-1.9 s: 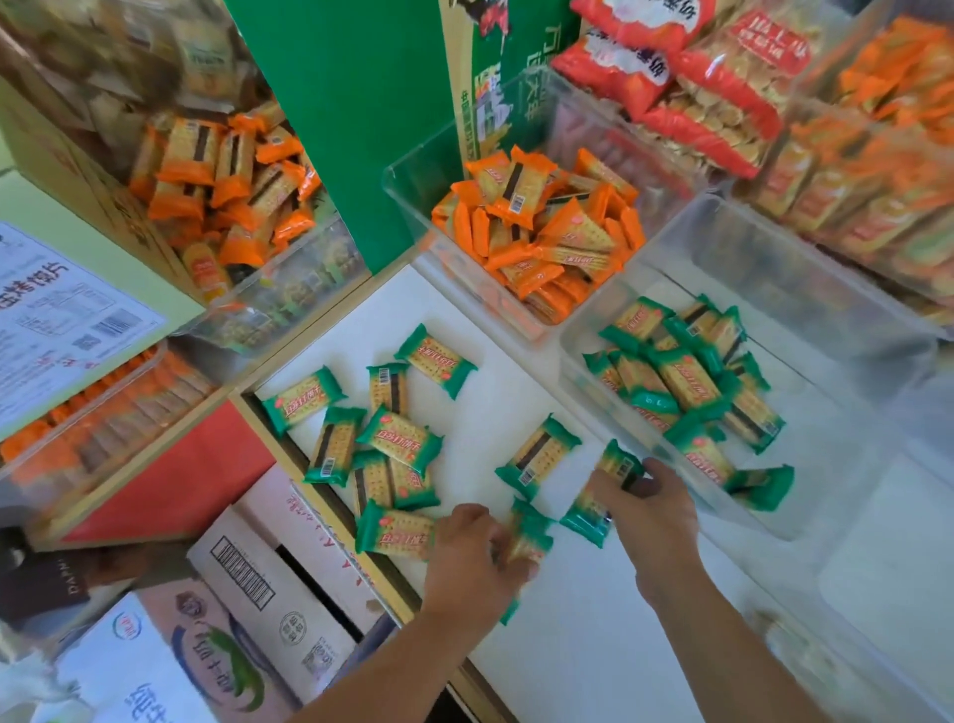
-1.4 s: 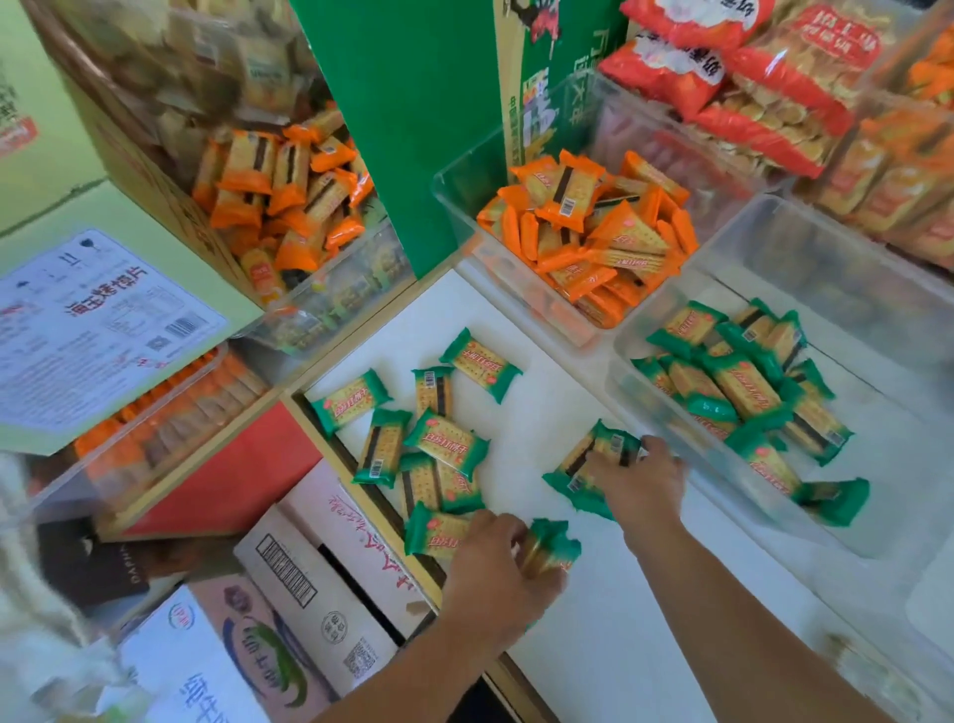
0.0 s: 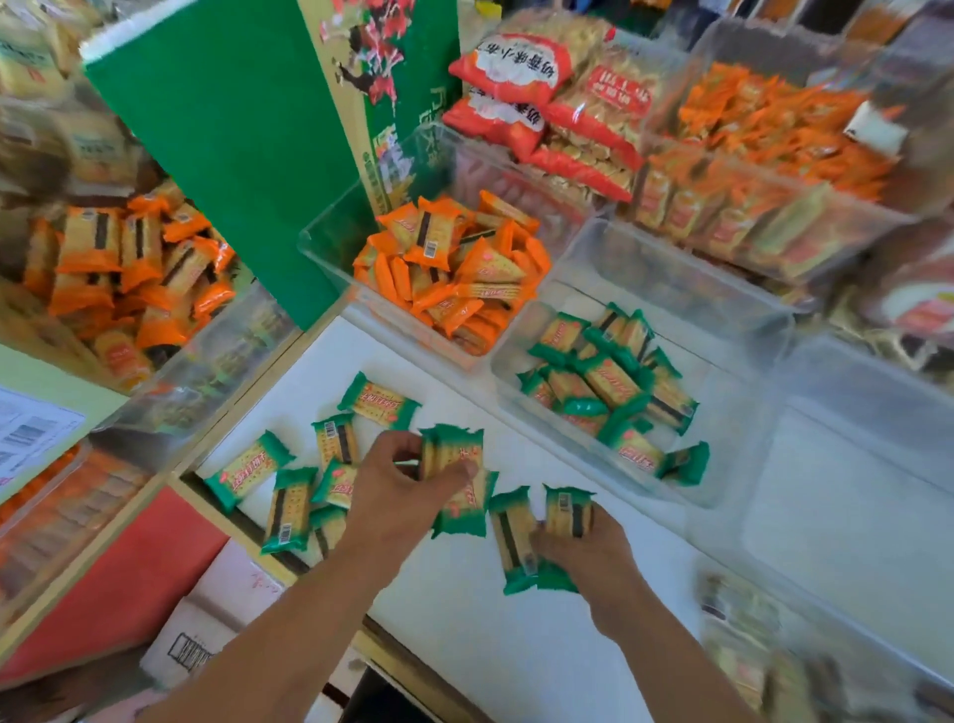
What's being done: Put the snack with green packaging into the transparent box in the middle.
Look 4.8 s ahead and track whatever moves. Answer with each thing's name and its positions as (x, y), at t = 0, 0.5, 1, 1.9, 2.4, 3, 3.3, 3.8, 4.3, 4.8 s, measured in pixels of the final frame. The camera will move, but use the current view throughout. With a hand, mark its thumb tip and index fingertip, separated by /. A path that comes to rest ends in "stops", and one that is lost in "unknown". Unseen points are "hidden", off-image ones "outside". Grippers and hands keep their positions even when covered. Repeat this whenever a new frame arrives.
green-wrapped cracker packet: (247, 470) (247, 470) (247, 470) (257, 451) (254, 483) (337, 521) (360, 512) (434, 509) (442, 505) (430, 466)
green-wrapped cracker packet: (379, 404) (379, 404) (379, 404) (377, 395) (321, 429) (421, 479) (422, 513) (522, 478) (624, 368) (595, 372)
green-wrapped cracker packet: (289, 510) (289, 510) (289, 510) (289, 510) (289, 510) (289, 510) (311, 504) (392, 500) (423, 495) (416, 458)
green-wrapped cracker packet: (340, 484) (340, 484) (340, 484) (340, 484) (313, 490) (413, 536) (441, 524) (499, 499) (607, 382) (635, 403)
green-wrapped cracker packet: (438, 459) (572, 351) hidden hidden hidden hidden hidden hidden hidden hidden
green-wrapped cracker packet: (459, 470) (607, 349) (535, 351) hidden hidden hidden hidden hidden hidden hidden
green-wrapped cracker packet: (516, 540) (662, 402) (599, 383) hidden hidden hidden hidden hidden hidden hidden
green-wrapped cracker packet: (566, 525) (736, 403) (617, 377) hidden hidden hidden hidden hidden hidden hidden
left hand: (470, 464)/(432, 452) (566, 340)/(537, 326) (396, 540)/(399, 530) (260, 477)/(236, 446) (262, 484)/(237, 484) (340, 531)/(307, 522) (358, 527)/(322, 510) (439, 539)/(400, 496) (467, 515)/(424, 485) (464, 478)/(418, 426)
right hand: (532, 549)/(548, 526) (676, 401)/(706, 400) (456, 483)/(464, 434) (367, 415)/(388, 410) (312, 494)/(343, 407) (415, 493)/(449, 442) (408, 556)/(446, 483) (501, 517)/(532, 449) (615, 415)/(650, 353) (603, 412)/(622, 364)

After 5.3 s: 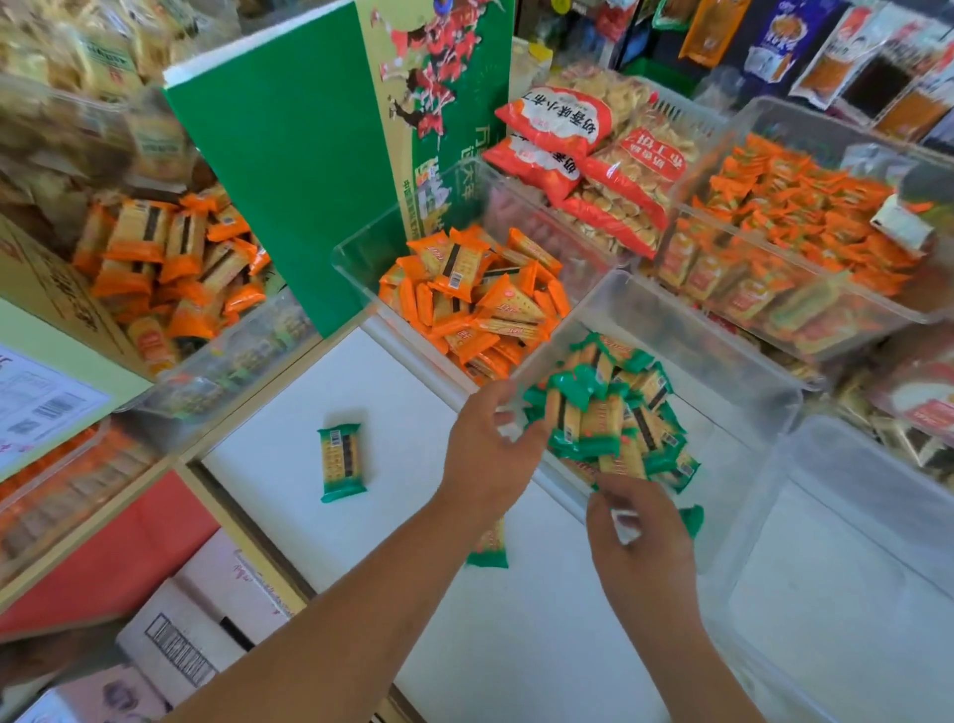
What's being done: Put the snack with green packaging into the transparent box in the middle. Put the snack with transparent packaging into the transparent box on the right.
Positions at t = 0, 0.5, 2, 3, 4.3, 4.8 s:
green-wrapped cracker packet: (487, 543) (478, 525) hidden hidden hidden hidden
clear-wrapped yellow biscuit packet: hidden hidden (722, 687) (708, 689) hidden outside
left hand: (548, 416)/(524, 382) (368, 493)/(358, 476) outside outside/(702, 675) outside outside
right hand: (594, 501)/(595, 482) (472, 555)/(492, 537) outside outside outside outside

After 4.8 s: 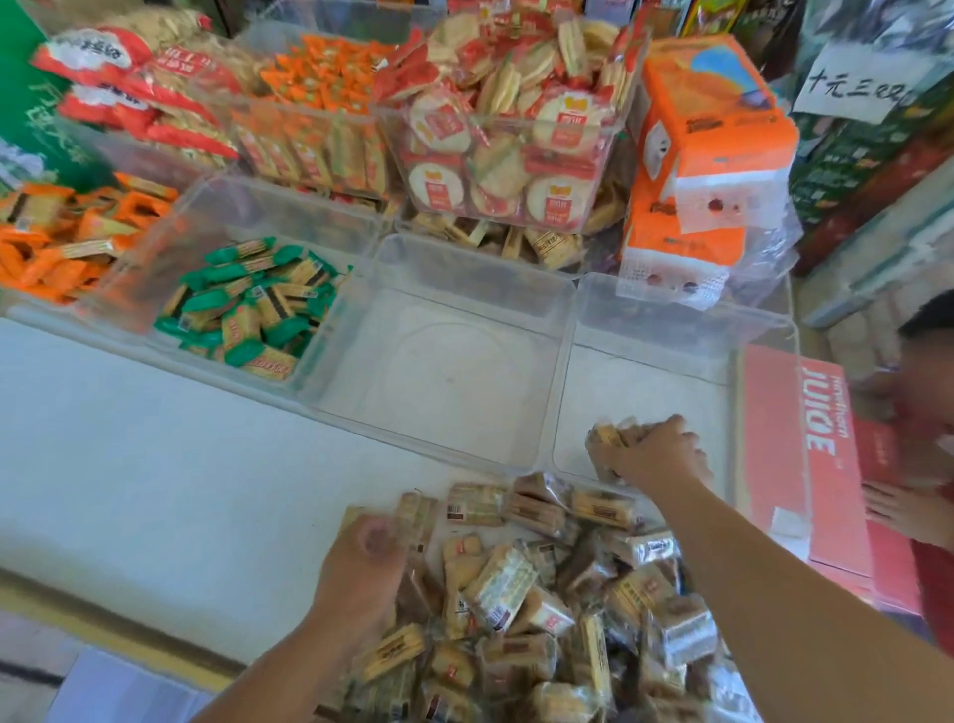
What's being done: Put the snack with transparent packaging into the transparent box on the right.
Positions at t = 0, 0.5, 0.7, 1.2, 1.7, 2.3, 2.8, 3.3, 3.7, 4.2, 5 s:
bunch of clear-wrapped brown biscuits: (616, 446) (639, 445) stops
clear-wrapped yellow biscuit packet: (352, 535) (356, 533) (356, 541) (356, 536) (362, 611) (322, 543) (431, 368) (402, 395) stops
clear-wrapped yellow biscuit packet: (361, 605) (361, 605) (361, 605) (361, 605) (354, 627) (319, 567) (423, 383) (421, 424) stops
clear-wrapped yellow biscuit packet: (501, 584) (501, 584) (501, 584) (500, 583) (485, 531) (453, 373) (465, 428) (475, 430) stops
clear-wrapped yellow biscuit packet: (323, 669) (323, 669) (323, 669) (323, 669) (323, 669) (323, 669) (323, 669) (323, 669) (332, 670) (306, 614) (426, 372)
clear-wrapped brown biscuit packet: (410, 587) (410, 587) (410, 587) (410, 587) (410, 587) (410, 587) (410, 587) (410, 587) (394, 585) (391, 583) (538, 463)
left hand: (403, 534)/(399, 518) (359, 539)/(331, 522) (350, 546)/(335, 543) (364, 558)/(336, 534) (356, 644)/(352, 582) (323, 565)/(300, 536) (431, 385)/(415, 353) (387, 409)/(385, 397) (313, 681)/(331, 619) (288, 638)/(263, 600) (415, 393)/(410, 368)
right hand: (592, 434)/(666, 435) (530, 450)/(541, 431) (427, 553)/(433, 534) (488, 594)/(503, 546) (436, 566)/(488, 497) (409, 394)/(452, 339) (445, 417)/(477, 389) (446, 528)/(452, 512) (385, 595)/(386, 577) (376, 594)/(387, 534) (541, 456)/(562, 439)

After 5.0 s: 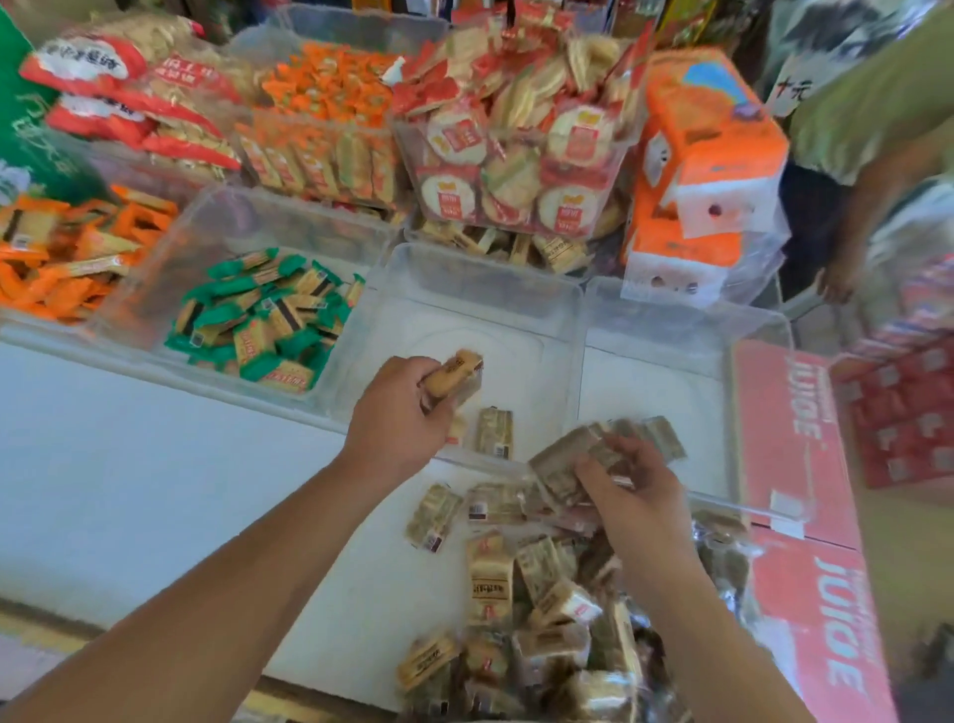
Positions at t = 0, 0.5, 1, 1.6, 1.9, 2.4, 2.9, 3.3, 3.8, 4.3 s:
clear-wrapped yellow biscuit packet: (452, 379) (473, 406) (486, 382) stops
clear-wrapped brown biscuit packet: (574, 462) (620, 426) (586, 431) stops
clear-wrapped yellow biscuit packet: hidden hidden (602, 452) (626, 423) (491, 389) (496, 424) stops
clear-wrapped yellow biscuit packet: (432, 516) (432, 516) (432, 516) (432, 516) (432, 516) (438, 512) (419, 554) (410, 552) (420, 565) (420, 565)
left hand: (451, 400)/(445, 376) (471, 427)/(475, 409) (482, 441)/(485, 419) (486, 426)/(495, 413) (437, 422)/(446, 406) (424, 520)/(414, 498) (432, 555)/(403, 558) (407, 559)/(390, 531) (554, 535)/(563, 476) (557, 539)/(537, 496)
right hand: (581, 456)/(598, 438) (623, 413)/(635, 397) (613, 434)/(619, 430) (630, 409)/(649, 401) (508, 385)/(514, 361) (508, 413)/(504, 399) (549, 542)/(557, 503) (593, 535)/(588, 519) (620, 524)/(614, 509) (567, 553)/(565, 479)

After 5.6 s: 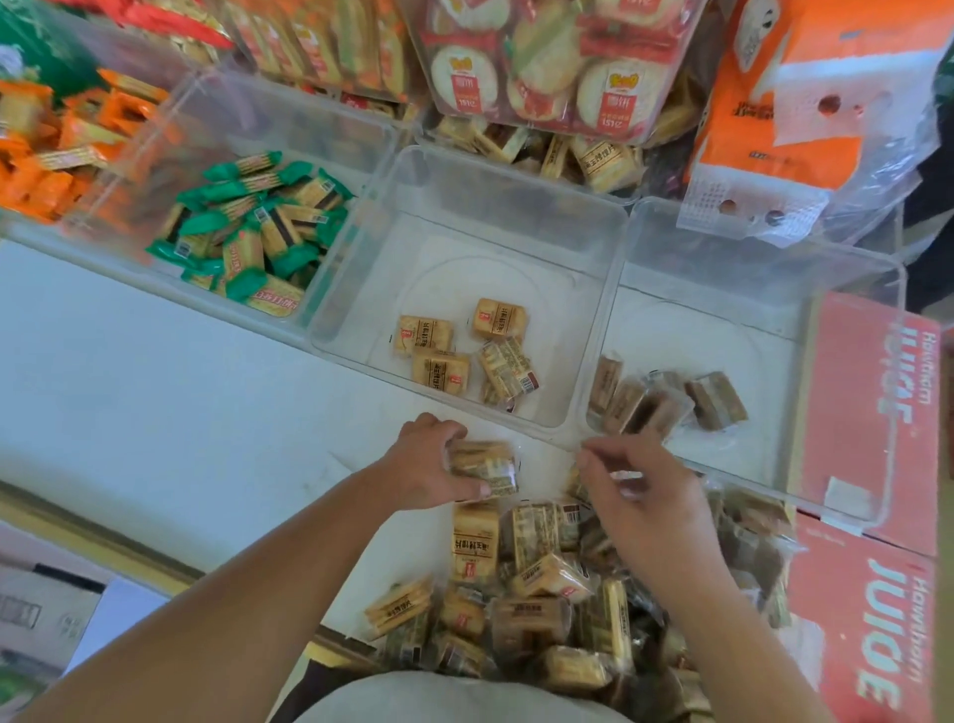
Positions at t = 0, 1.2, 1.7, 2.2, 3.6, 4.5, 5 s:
clear-wrapped yellow biscuit packet: (487, 467) (460, 382) hidden hidden hidden hidden hidden
clear-wrapped yellow biscuit packet: (398, 607) (410, 603) (423, 600) (474, 543) (450, 369) hidden hidden
clear-wrapped yellow biscuit packet: (475, 544) (475, 544) (475, 544) (475, 544) (338, 472) (415, 321) (415, 321)
bunch of clear-wrapped yellow biscuits: hidden hidden hidden hidden (440, 467) (517, 340) (517, 344)
left hand: (486, 489)/(466, 431) (410, 600)/(395, 552) (438, 628)/(426, 591) (400, 615)/(411, 553) (308, 480)/(301, 457) (410, 445)/(414, 432) (456, 651)/(435, 585)
right hand: (585, 465)/(582, 452) (549, 611)/(546, 589) (437, 602)/(466, 546) (468, 554)/(495, 532) (372, 508)/(422, 424) (490, 387)/(515, 351) (545, 633)/(560, 575)

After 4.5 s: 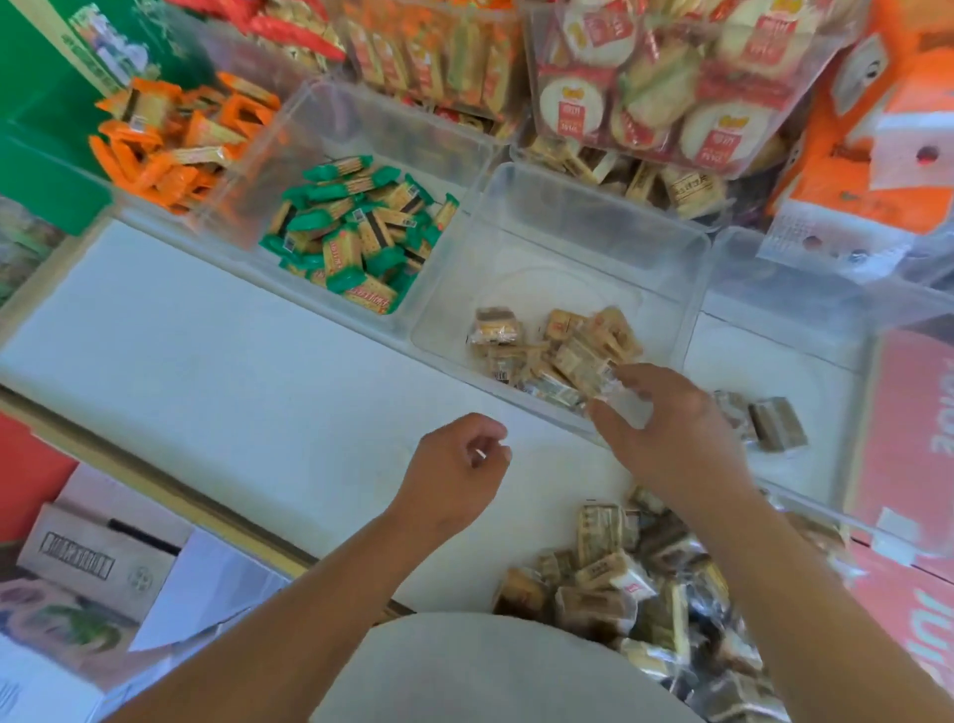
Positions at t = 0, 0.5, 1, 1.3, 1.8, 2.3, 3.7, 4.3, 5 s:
clear-wrapped yellow biscuit packet: (520, 590) (521, 611) (501, 578) (473, 519) (456, 504) stops
clear-wrapped brown biscuit packet: hidden hidden hidden (546, 553) (545, 544) (505, 511) (514, 489) (655, 495) (743, 437)
clear-wrapped brown biscuit packet: hidden hidden hidden hidden hidden hidden (692, 551) (730, 524) (781, 428)
left hand: (505, 446)/(507, 435) (528, 640)/(506, 578) (527, 621)/(487, 554) (479, 549)/(450, 509) (641, 716)/(642, 591) (592, 629)/(568, 558) (545, 502)/(487, 479) (666, 526)/(647, 487) (672, 458)/(667, 431)
right hand: (594, 401)/(613, 368) (621, 632)/(637, 580) (578, 602)/(610, 517) (589, 556)/(606, 507) (701, 657)/(775, 604) (657, 648)/(703, 574) (662, 545)/(703, 512) (698, 505)/(694, 481) (747, 439)/(795, 398)

